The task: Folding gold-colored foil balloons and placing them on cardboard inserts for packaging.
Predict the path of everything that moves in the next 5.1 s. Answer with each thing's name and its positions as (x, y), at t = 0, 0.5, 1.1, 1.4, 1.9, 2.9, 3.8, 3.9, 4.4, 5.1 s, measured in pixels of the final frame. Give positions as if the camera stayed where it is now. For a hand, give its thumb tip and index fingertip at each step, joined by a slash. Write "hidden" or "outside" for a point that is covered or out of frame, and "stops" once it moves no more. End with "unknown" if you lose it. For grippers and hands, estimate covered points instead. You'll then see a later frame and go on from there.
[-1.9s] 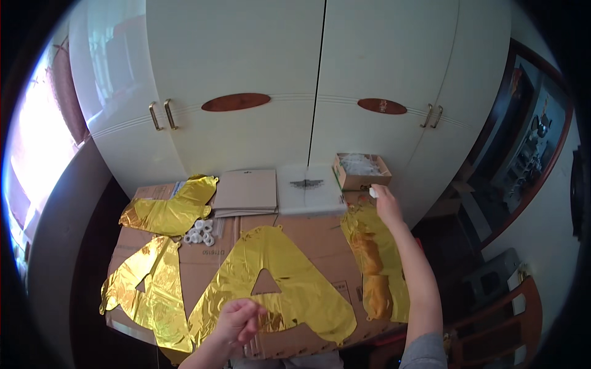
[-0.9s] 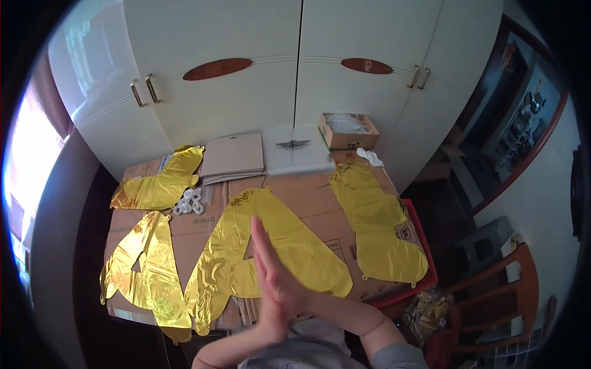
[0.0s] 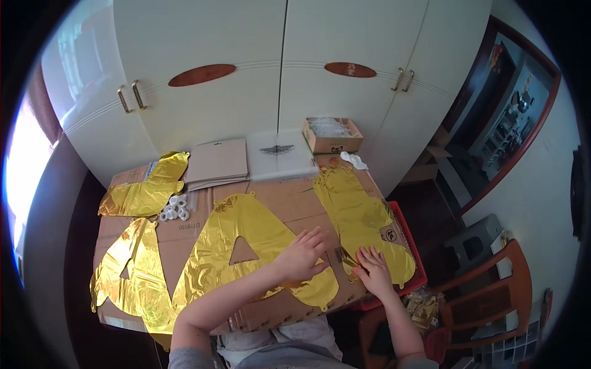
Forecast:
gold foil letter balloon: (358, 220) (358, 218) (354, 217) (368, 220) (397, 192) (457, 182) (253, 247) (248, 243) (258, 254) (258, 253)
left hand: (325, 265)/(328, 242) (342, 267)/(349, 253) (348, 264)/(353, 256) (356, 253)/(355, 246) (358, 234)/(357, 204) (359, 246)/(378, 240) (235, 238)/(222, 216) (227, 240)/(209, 214) (242, 256)/(236, 229) (242, 259)/(235, 230)
right hand: (354, 269)/(359, 252) (363, 260)/(364, 257) (375, 250)/(371, 252) (396, 231)/(393, 235) (431, 197)/(427, 199) (488, 191)/(480, 187) (254, 326)/(248, 314) (264, 311)/(258, 296) (303, 259)/(300, 241) (303, 255)/(300, 240)

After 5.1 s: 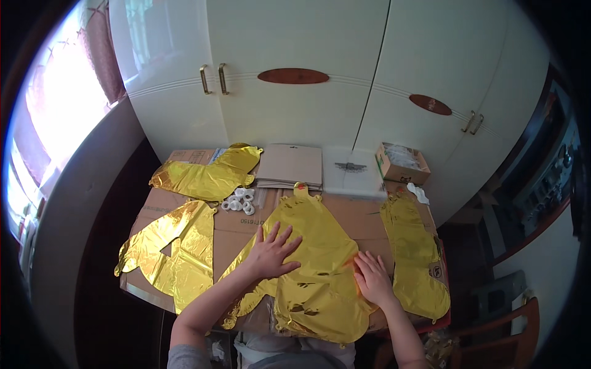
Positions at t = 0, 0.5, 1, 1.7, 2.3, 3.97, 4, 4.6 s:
gold foil letter balloon: (211, 177) (211, 177) (208, 175) (202, 175) (206, 175) (205, 173) (207, 172) (132, 150)
left hand: (298, 265)/(298, 236) (210, 192)/(211, 182) (212, 192)/(214, 186) (211, 189)/(211, 189) (210, 195)/(210, 187) (212, 188)/(212, 185) (212, 187)/(212, 185) (108, 143)/(109, 139)
right hand: (356, 275)/(357, 260) (267, 225)/(265, 213) (226, 201)/(231, 200) (219, 198)/(215, 186) (218, 191)/(222, 191) (233, 198)/(237, 176) (233, 198)/(236, 174) (226, 198)/(230, 158)

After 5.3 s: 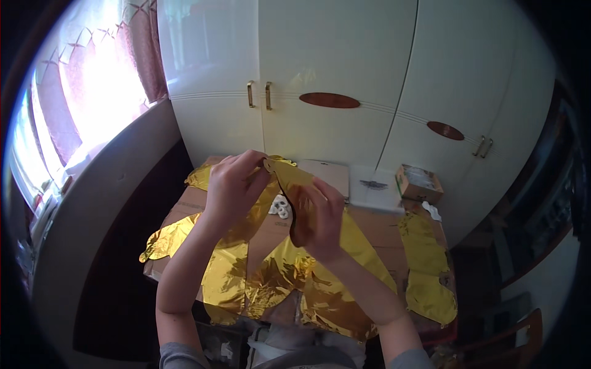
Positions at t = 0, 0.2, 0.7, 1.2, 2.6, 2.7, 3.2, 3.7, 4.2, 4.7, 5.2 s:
gold foil letter balloon: (282, 184) (302, 202) (371, 213) (339, 257) (336, 269) stops
left hand: (267, 170)/(263, 161) (291, 181)/(286, 172) (322, 216)/(326, 208) (310, 237)/(319, 227) (318, 254)/(319, 235) (317, 255)/(320, 236) (315, 253)/(324, 239) (317, 255)/(325, 238) (320, 262)/(327, 240) stops
right hand: (293, 209)/(307, 183) (354, 187)/(354, 172) (414, 214)/(414, 198) (358, 321)/(349, 313) (344, 334)/(337, 328) stops

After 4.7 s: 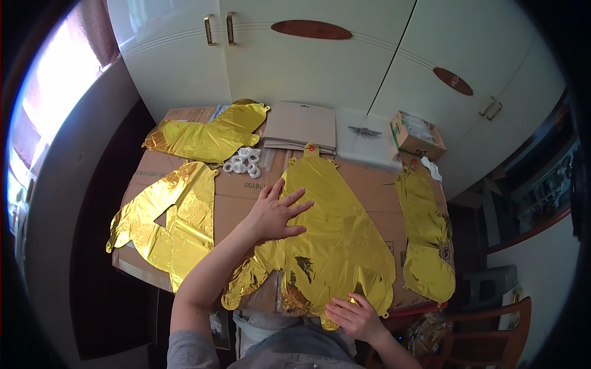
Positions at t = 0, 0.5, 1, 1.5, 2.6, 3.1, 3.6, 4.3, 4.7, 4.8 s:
gold foil letter balloon: (323, 240) (324, 237) (325, 241) (321, 237) (320, 239) (320, 240) (317, 240) (317, 241) (320, 247) (319, 252)
right hand: (335, 319)/(329, 312) (337, 319)/(331, 311) (335, 320)/(329, 310) (351, 219)/(350, 207) (352, 219)/(360, 212) (353, 241)/(342, 231) (340, 236)/(336, 226) (335, 247)/(335, 204) stops

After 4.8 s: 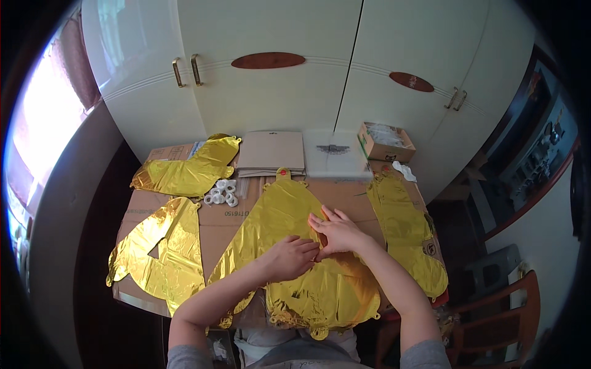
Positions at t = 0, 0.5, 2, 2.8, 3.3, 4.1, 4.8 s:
left hand: (310, 265)/(318, 252) (304, 281)/(319, 254) (308, 278)/(324, 258) (303, 290)/(324, 258) unknown
right hand: (318, 262)/(311, 218) (319, 266)/(311, 218) (324, 323)/(326, 318) (291, 328)/(292, 323) (322, 306)/(323, 292) (326, 326)/(323, 278) (333, 330)/(331, 294)

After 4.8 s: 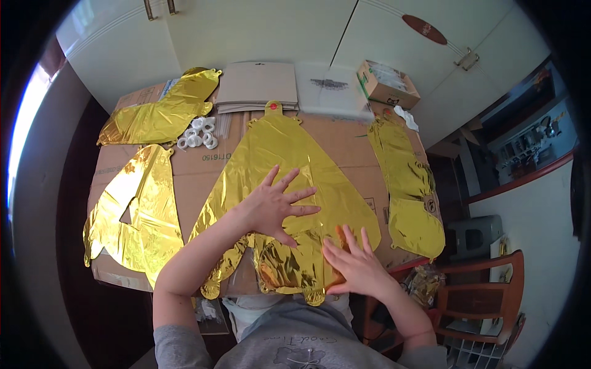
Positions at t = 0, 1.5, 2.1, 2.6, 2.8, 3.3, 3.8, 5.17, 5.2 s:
right hand: (329, 291)/(327, 250) (321, 270)/(320, 254) (320, 271)/(321, 256) (318, 260)/(320, 246) (317, 257)/(319, 241) (317, 254)/(320, 231) (331, 273)/(322, 262) (330, 233)/(333, 213) (334, 225)/(337, 204)

